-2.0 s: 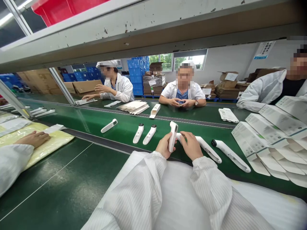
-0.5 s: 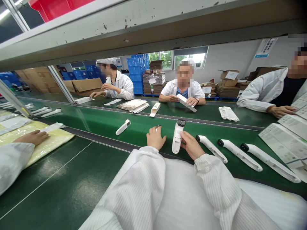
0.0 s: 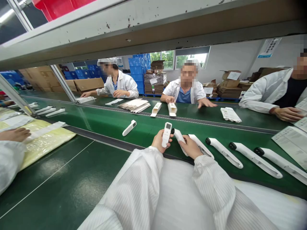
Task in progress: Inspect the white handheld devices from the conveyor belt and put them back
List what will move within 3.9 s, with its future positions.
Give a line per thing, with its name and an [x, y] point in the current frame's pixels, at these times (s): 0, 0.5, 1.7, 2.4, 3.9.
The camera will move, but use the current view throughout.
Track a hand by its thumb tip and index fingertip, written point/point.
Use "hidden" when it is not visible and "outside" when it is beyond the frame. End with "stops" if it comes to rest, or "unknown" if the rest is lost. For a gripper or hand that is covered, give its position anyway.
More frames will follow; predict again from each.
white handheld thermometer: [180, 140] [182, 137] [289, 160] stops
white handheld thermometer: [166, 135] [171, 134] [180, 139] [185, 135] [266, 162]
white handheld thermometer: [130, 128] [130, 128] [151, 129] [171, 133] [227, 155]
left hand: [165, 130]/[171, 132] [171, 131]/[174, 132] [152, 132]/[152, 132] [169, 129]/[173, 130] [248, 203]/[268, 222]
right hand: [179, 140]/[179, 139] [182, 136]/[181, 132] [181, 132]/[178, 135] [181, 136]/[180, 131] [138, 191]/[135, 184]

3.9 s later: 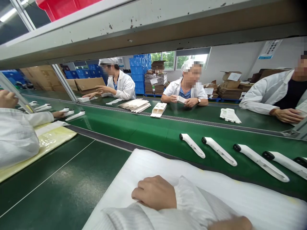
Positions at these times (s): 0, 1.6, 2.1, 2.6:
left hand: [248, 204]/[268, 223] [186, 168]/[201, 182] [201, 186]/[208, 196] [203, 192]/[209, 198]

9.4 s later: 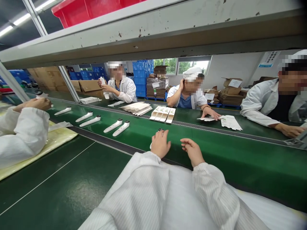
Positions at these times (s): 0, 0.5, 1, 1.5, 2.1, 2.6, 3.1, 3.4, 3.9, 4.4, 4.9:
white handheld thermometer: [157, 137] [167, 138] [166, 136] [167, 139] [177, 140] [178, 142] [184, 140] [189, 142] [207, 149] stops
white handheld thermometer: [121, 128] [121, 128] [121, 128] [121, 128] [121, 128] [157, 132] [169, 138] [176, 139] [178, 142] [182, 141] [201, 150]
white handheld thermometer: [113, 126] [113, 126] [113, 126] [113, 126] [113, 126] [113, 126] [113, 126] [113, 126] [160, 134] [169, 137] [178, 138]
left hand: [170, 141]/[170, 132] [166, 137]/[171, 135] [164, 129]/[174, 135] [167, 130]/[174, 136] [173, 138]/[173, 136] [156, 137]/[156, 132] [165, 132]/[173, 136] [173, 136]/[173, 136] [158, 139]/[158, 133] [167, 132]/[172, 136] [162, 133]/[161, 130]
right hand: [184, 144]/[180, 141] [179, 144]/[178, 142] [178, 154]/[176, 153] [178, 135]/[177, 135] [177, 138]/[175, 136] [179, 137]/[175, 137] [183, 144]/[182, 139] [176, 138]/[174, 136] [178, 137]/[175, 140] [179, 140]/[179, 134] [177, 136]/[175, 139]

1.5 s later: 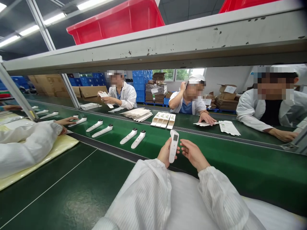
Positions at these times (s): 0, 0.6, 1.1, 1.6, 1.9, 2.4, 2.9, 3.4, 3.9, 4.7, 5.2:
white handheld thermometer: [173, 146] [183, 148] [184, 149] [188, 147] [194, 149] [213, 156] stops
white handheld thermometer: [138, 139] [138, 139] [161, 139] [174, 146] [182, 146] [187, 149] [189, 147] [291, 173] stops
white handheld thermometer: [129, 136] [129, 136] [129, 136] [129, 136] [129, 136] [166, 141] [178, 145] [190, 146] [191, 148] [236, 162] [274, 173]
white handheld thermometer: [102, 131] [102, 131] [102, 131] [102, 131] [102, 131] [102, 131] [102, 131] [102, 131] [158, 138] [185, 144] [185, 149]
left hand: [170, 137]/[178, 143] [177, 144]/[176, 142] [159, 144]/[159, 139] [168, 138]/[176, 142] [177, 142]/[176, 142] [161, 146]/[161, 140] [170, 139]/[175, 142] [165, 139]/[164, 137] [152, 143]/[152, 139] [176, 142]/[175, 139] [170, 141]/[171, 140]
right hand: [181, 141]/[180, 141] [181, 145]/[179, 143] [182, 144]/[178, 144] [186, 151]/[184, 146] [180, 144]/[177, 142] [181, 143]/[178, 146] [183, 146]/[182, 141] [181, 143]/[178, 146] [180, 143]/[178, 147] [178, 146]/[176, 142] [180, 143]/[177, 146]

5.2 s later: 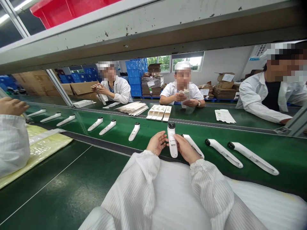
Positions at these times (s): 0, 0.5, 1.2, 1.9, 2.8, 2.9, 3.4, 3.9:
white handheld thermometer: [172, 140] [174, 140] [208, 147] [276, 160] stops
white handheld thermometer: [134, 132] [134, 132] [160, 131] [171, 136] [172, 140] [173, 140] [179, 138] hidden
white handheld thermometer: [107, 127] [107, 127] [107, 127] [107, 127] [139, 130] [144, 130] [164, 135] [172, 136]
left hand: [163, 133]/[164, 132] [161, 133]/[161, 132] [157, 133]/[162, 130] [170, 136]/[168, 133] [139, 136]/[138, 133] [142, 134]/[143, 132] [163, 129]/[171, 132] [169, 135]/[168, 133]
right hand: [173, 134]/[170, 138] [177, 143]/[174, 136] [176, 138]/[173, 135] [170, 137]/[170, 133] [173, 134]/[170, 136] [173, 134]/[170, 136] [179, 142]/[179, 140] [172, 135]/[171, 134]

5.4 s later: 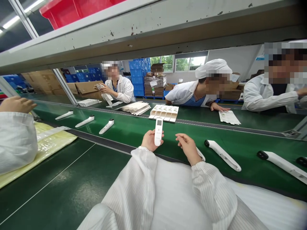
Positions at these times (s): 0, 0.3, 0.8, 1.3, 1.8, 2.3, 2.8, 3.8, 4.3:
white handheld thermometer: [158, 132] [163, 134] [171, 138] [172, 141] [179, 140] [190, 147] stops
white handheld thermometer: [106, 127] [106, 127] [106, 127] [106, 127] [106, 127] [106, 127] [106, 127] [147, 130] [161, 134]
left hand: [156, 131]/[160, 129] [161, 127]/[170, 132] [171, 136]/[170, 133] [173, 135]/[173, 133] [169, 136]/[170, 136] [170, 139]/[171, 139] [172, 142]/[173, 144] [150, 133]/[151, 130] [163, 128]/[172, 135]
right hand: [178, 136]/[176, 136] [178, 136]/[176, 135] [172, 138]/[172, 134] [174, 135]/[172, 136] [181, 143]/[180, 138] [160, 157]/[162, 161] [160, 156]/[161, 161] [160, 154]/[160, 158] [175, 134]/[174, 137]

